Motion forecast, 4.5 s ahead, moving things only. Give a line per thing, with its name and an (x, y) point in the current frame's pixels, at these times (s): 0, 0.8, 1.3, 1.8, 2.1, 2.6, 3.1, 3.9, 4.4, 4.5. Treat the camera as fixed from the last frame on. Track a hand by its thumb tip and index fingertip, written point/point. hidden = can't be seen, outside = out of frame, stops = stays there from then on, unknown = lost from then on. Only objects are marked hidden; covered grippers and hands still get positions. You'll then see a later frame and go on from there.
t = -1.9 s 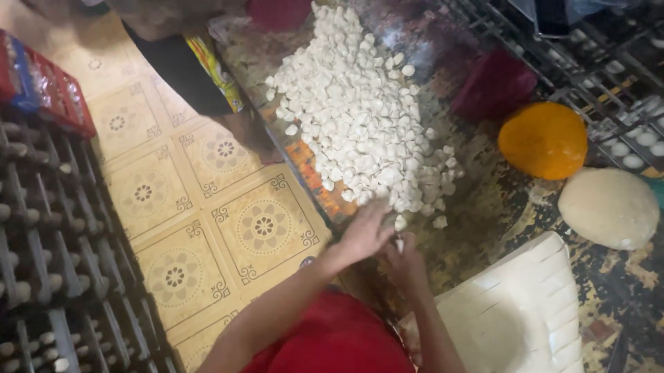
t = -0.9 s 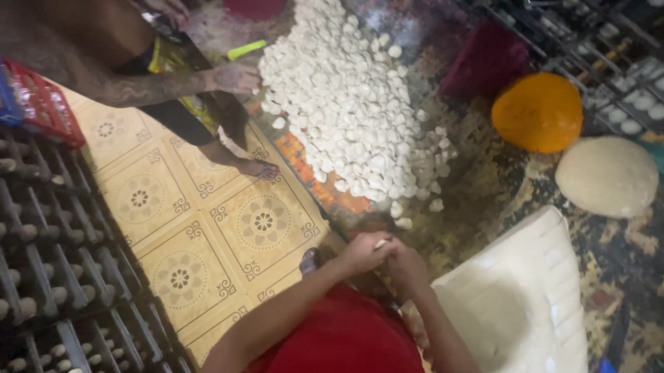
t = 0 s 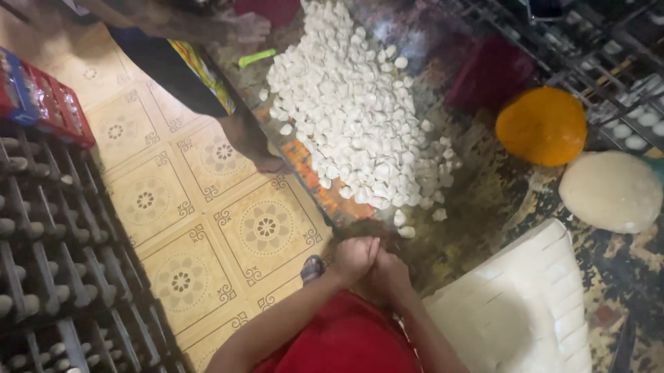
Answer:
long white dough strip: hidden hidden hidden hidden hidden hidden hidden (508, 263) (438, 264) (393, 267)
short white dough piece: hidden hidden (352, 262) hidden hidden hidden (403, 278) hidden hidden hidden
left hand: (382, 237)/(369, 250) (381, 243)/(374, 258) (373, 195)/(368, 189) (390, 260)/(379, 279) (385, 245)/(371, 258) (370, 171)/(370, 144) (403, 279)/(403, 276) (570, 231)/(561, 224) (412, 247)/(416, 239) (371, 215)/(379, 209)
right hand: (366, 259)/(375, 256) (365, 268)/(383, 232) (355, 261)/(362, 257) (374, 289)/(383, 270) (358, 278)/(373, 263) (345, 243)/(352, 253) (434, 282)/(443, 277) (562, 258)/(581, 244) (469, 265)/(472, 253) (418, 259)/(427, 247)

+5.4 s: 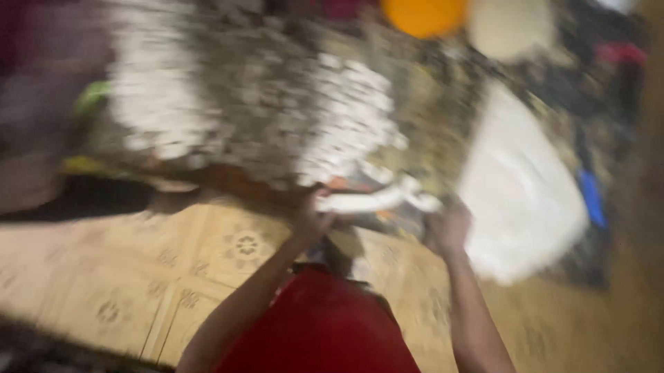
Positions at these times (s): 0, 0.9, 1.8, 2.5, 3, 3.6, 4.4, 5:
long white dough strip: (386, 198) (456, 204) (452, 214) (456, 218) (452, 214) (451, 208) (455, 208) (457, 212)
left hand: (334, 212)/(324, 196) (369, 252)/(374, 262) (364, 265)/(359, 264) (365, 251)/(344, 234) (353, 244)/(356, 254) (363, 246)/(368, 261) (368, 239)/(367, 252) (389, 254)/(385, 250)
right hand: (431, 217)/(439, 202) (400, 267)/(388, 247) (362, 275)/(353, 257) (360, 253)/(356, 236) (366, 270)/(369, 263) (364, 256)/(357, 244) (367, 264)/(366, 251) (374, 248)/(371, 239)

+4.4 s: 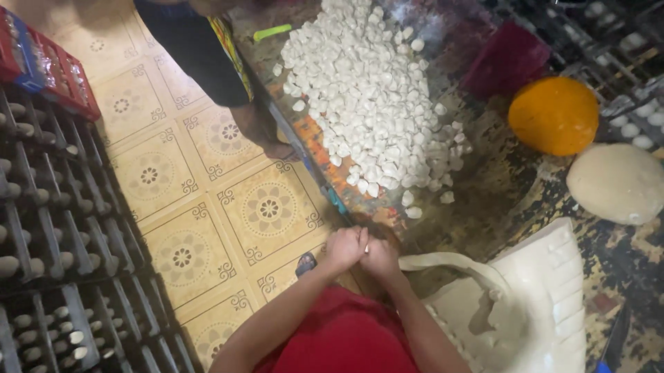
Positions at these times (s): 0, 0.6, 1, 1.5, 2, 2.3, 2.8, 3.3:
long white dough strip: (454, 260) (453, 259) (457, 261) (458, 266) (462, 262) (463, 259) (465, 266) (466, 273)
left hand: (370, 230)/(361, 243) (378, 244)/(377, 242) (368, 217)/(362, 230) (375, 233)/(367, 243) (388, 227)/(384, 210) (382, 230)/(372, 243) (387, 244)/(383, 248) (393, 207)/(385, 193)
right hand: (355, 247)/(361, 241) (369, 240)/(372, 236) (361, 251)/(369, 253) (364, 251)/(372, 241) (378, 239)/(385, 223) (370, 247)/(376, 244) (377, 250)/(382, 238) (377, 245)/(380, 241)

